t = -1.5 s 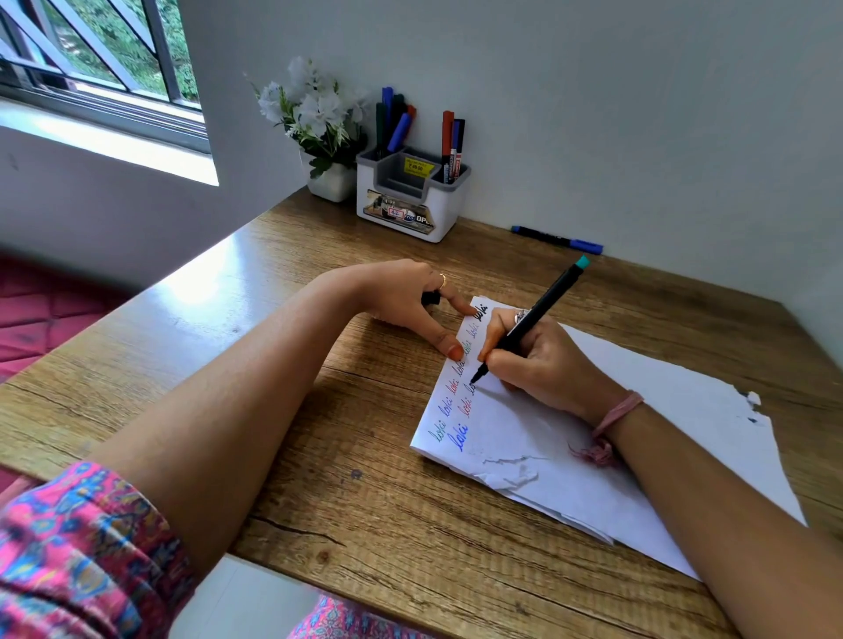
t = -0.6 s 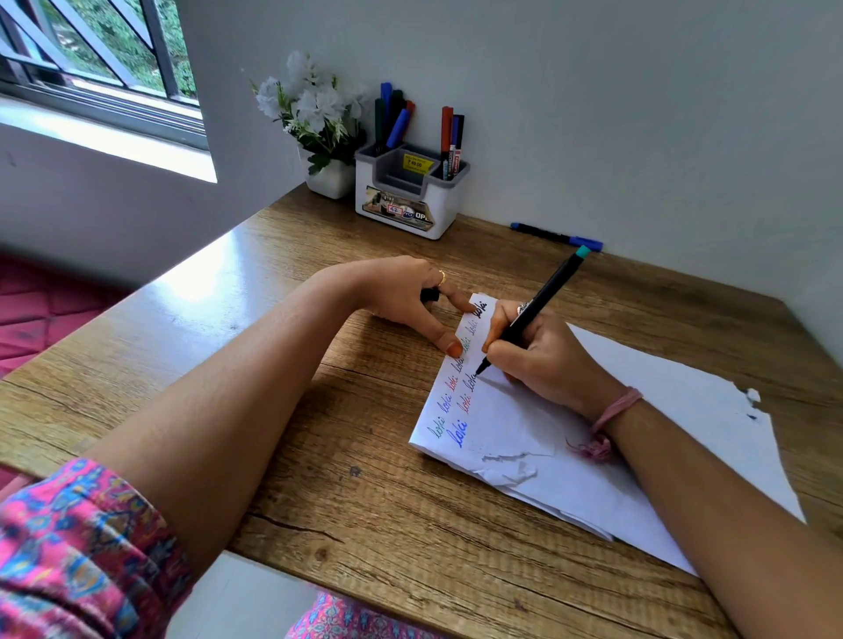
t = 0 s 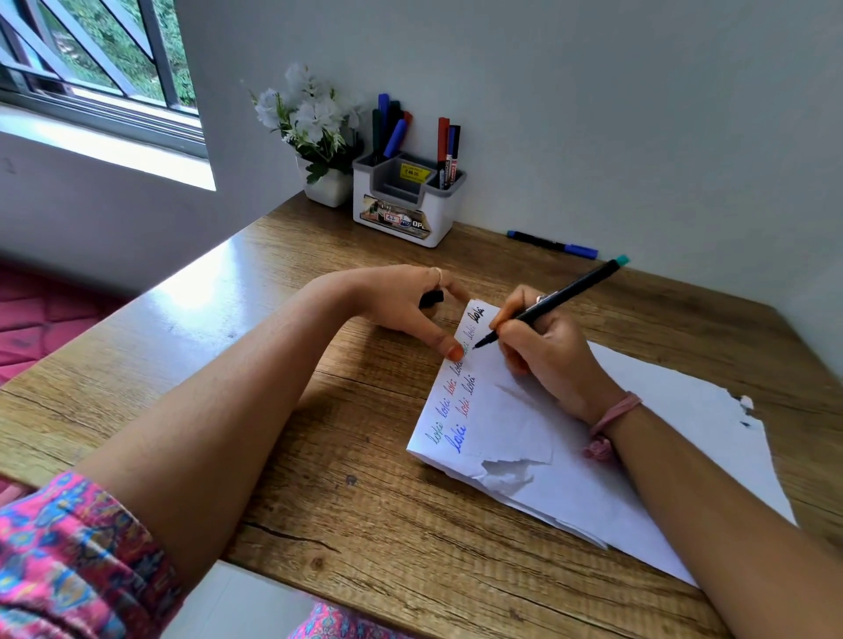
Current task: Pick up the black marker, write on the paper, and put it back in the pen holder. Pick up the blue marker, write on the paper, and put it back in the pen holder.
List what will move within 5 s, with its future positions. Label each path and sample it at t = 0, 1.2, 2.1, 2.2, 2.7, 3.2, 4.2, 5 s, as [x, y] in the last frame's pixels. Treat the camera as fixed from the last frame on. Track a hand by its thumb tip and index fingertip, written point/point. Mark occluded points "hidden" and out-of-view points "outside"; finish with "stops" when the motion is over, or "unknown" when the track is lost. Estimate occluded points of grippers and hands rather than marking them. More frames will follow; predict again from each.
black marker with teal end: [551, 302] [519, 318] [445, 190] [423, 192] [422, 108] [439, 152] stops
blue marker with black barrel: [552, 245] [552, 245] [552, 245] [552, 245] [552, 245] [552, 245] [552, 247] [477, 251]
black marker cap: [431, 299] [461, 307] [385, 175] [377, 163] [396, 67] [439, 126] [444, 138] [444, 138]
blue marker cap: [581, 252] [581, 252] [581, 252] [581, 252] [581, 252] [581, 252] [582, 254] [473, 301]
left hand: [462, 348]/[474, 294] [499, 360]/[506, 294] [416, 178]/[416, 178] [402, 170]/[399, 171] [414, 74]/[385, 53] [453, 136]/[436, 114] [530, 244]/[518, 221] [498, 207]/[494, 199]
right hand: [497, 329]/[500, 326] [470, 318]/[476, 303] [499, 334]/[502, 320] [498, 332]/[499, 320] [502, 329]/[497, 312] [500, 328]/[496, 310] [501, 324]/[495, 308] [499, 295]/[512, 272]

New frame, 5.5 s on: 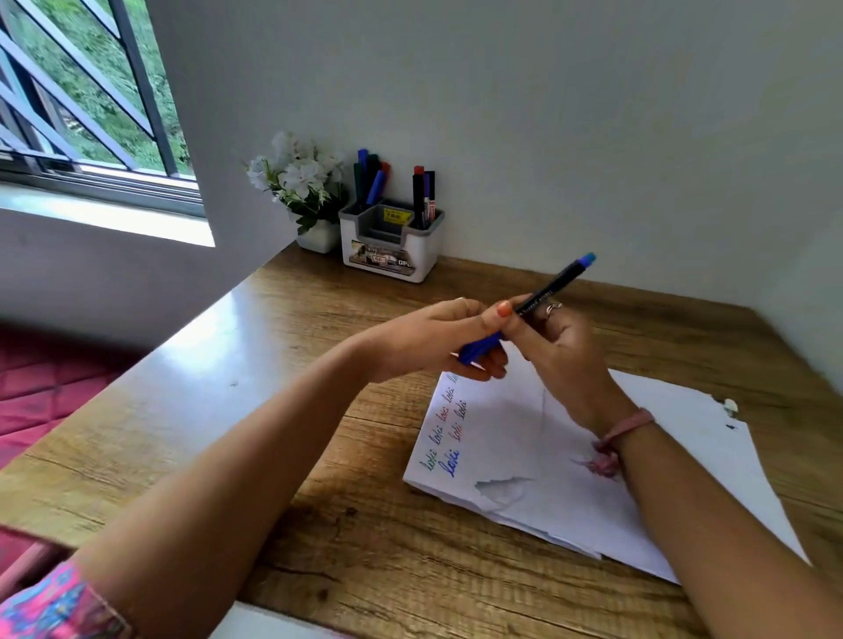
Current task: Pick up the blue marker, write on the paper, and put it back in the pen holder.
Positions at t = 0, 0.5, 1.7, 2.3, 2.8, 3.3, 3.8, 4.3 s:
blue marker with black barrel: [528, 307] [542, 293] [508, 337] [506, 340] [507, 337] [510, 335] [508, 331] [528, 319]
blue marker cap: [479, 348] hidden [417, 338] [417, 337] [417, 337] [418, 336] [417, 336] [428, 334]
left hand: [508, 314]/[505, 340] [514, 306]/[518, 322] [456, 362]/[466, 339] [457, 367]/[464, 343] [456, 366]/[464, 343] [456, 369]/[465, 345] [456, 366]/[467, 343] [453, 348]/[465, 334]
right hand: [501, 313]/[491, 315] [512, 298]/[489, 298] [479, 376]/[474, 374] [476, 380]/[472, 376] [475, 374]/[474, 372] [472, 373]/[475, 371] [474, 365]/[473, 365] [486, 337]/[480, 339]

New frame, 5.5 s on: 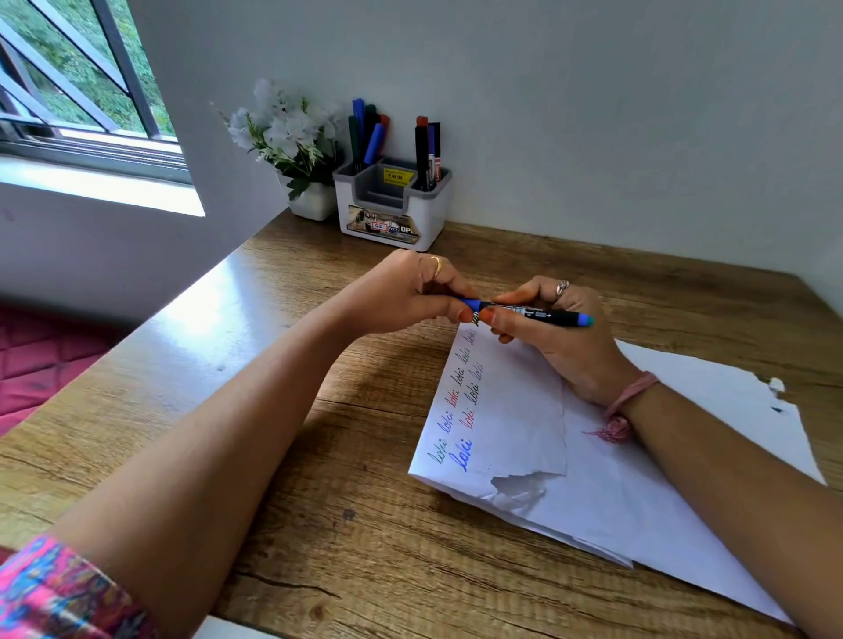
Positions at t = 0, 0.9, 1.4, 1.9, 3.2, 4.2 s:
blue marker with black barrel: [529, 314] [410, 210] [398, 115] [414, 160] [421, 158] [421, 158]
blue marker cap: [472, 304] [367, 185] [376, 81] [410, 142] [421, 148] [421, 148]
left hand: [466, 316]/[479, 300] [376, 183]/[357, 163] [386, 79]/[371, 52] [416, 143]/[409, 109] [457, 347]/[476, 315] [455, 325]/[462, 316]
right hand: [486, 320]/[496, 307] [486, 319]/[478, 310] [486, 317]/[478, 313] [485, 320]/[478, 314] [509, 359]/[510, 319] [512, 352]/[513, 322]

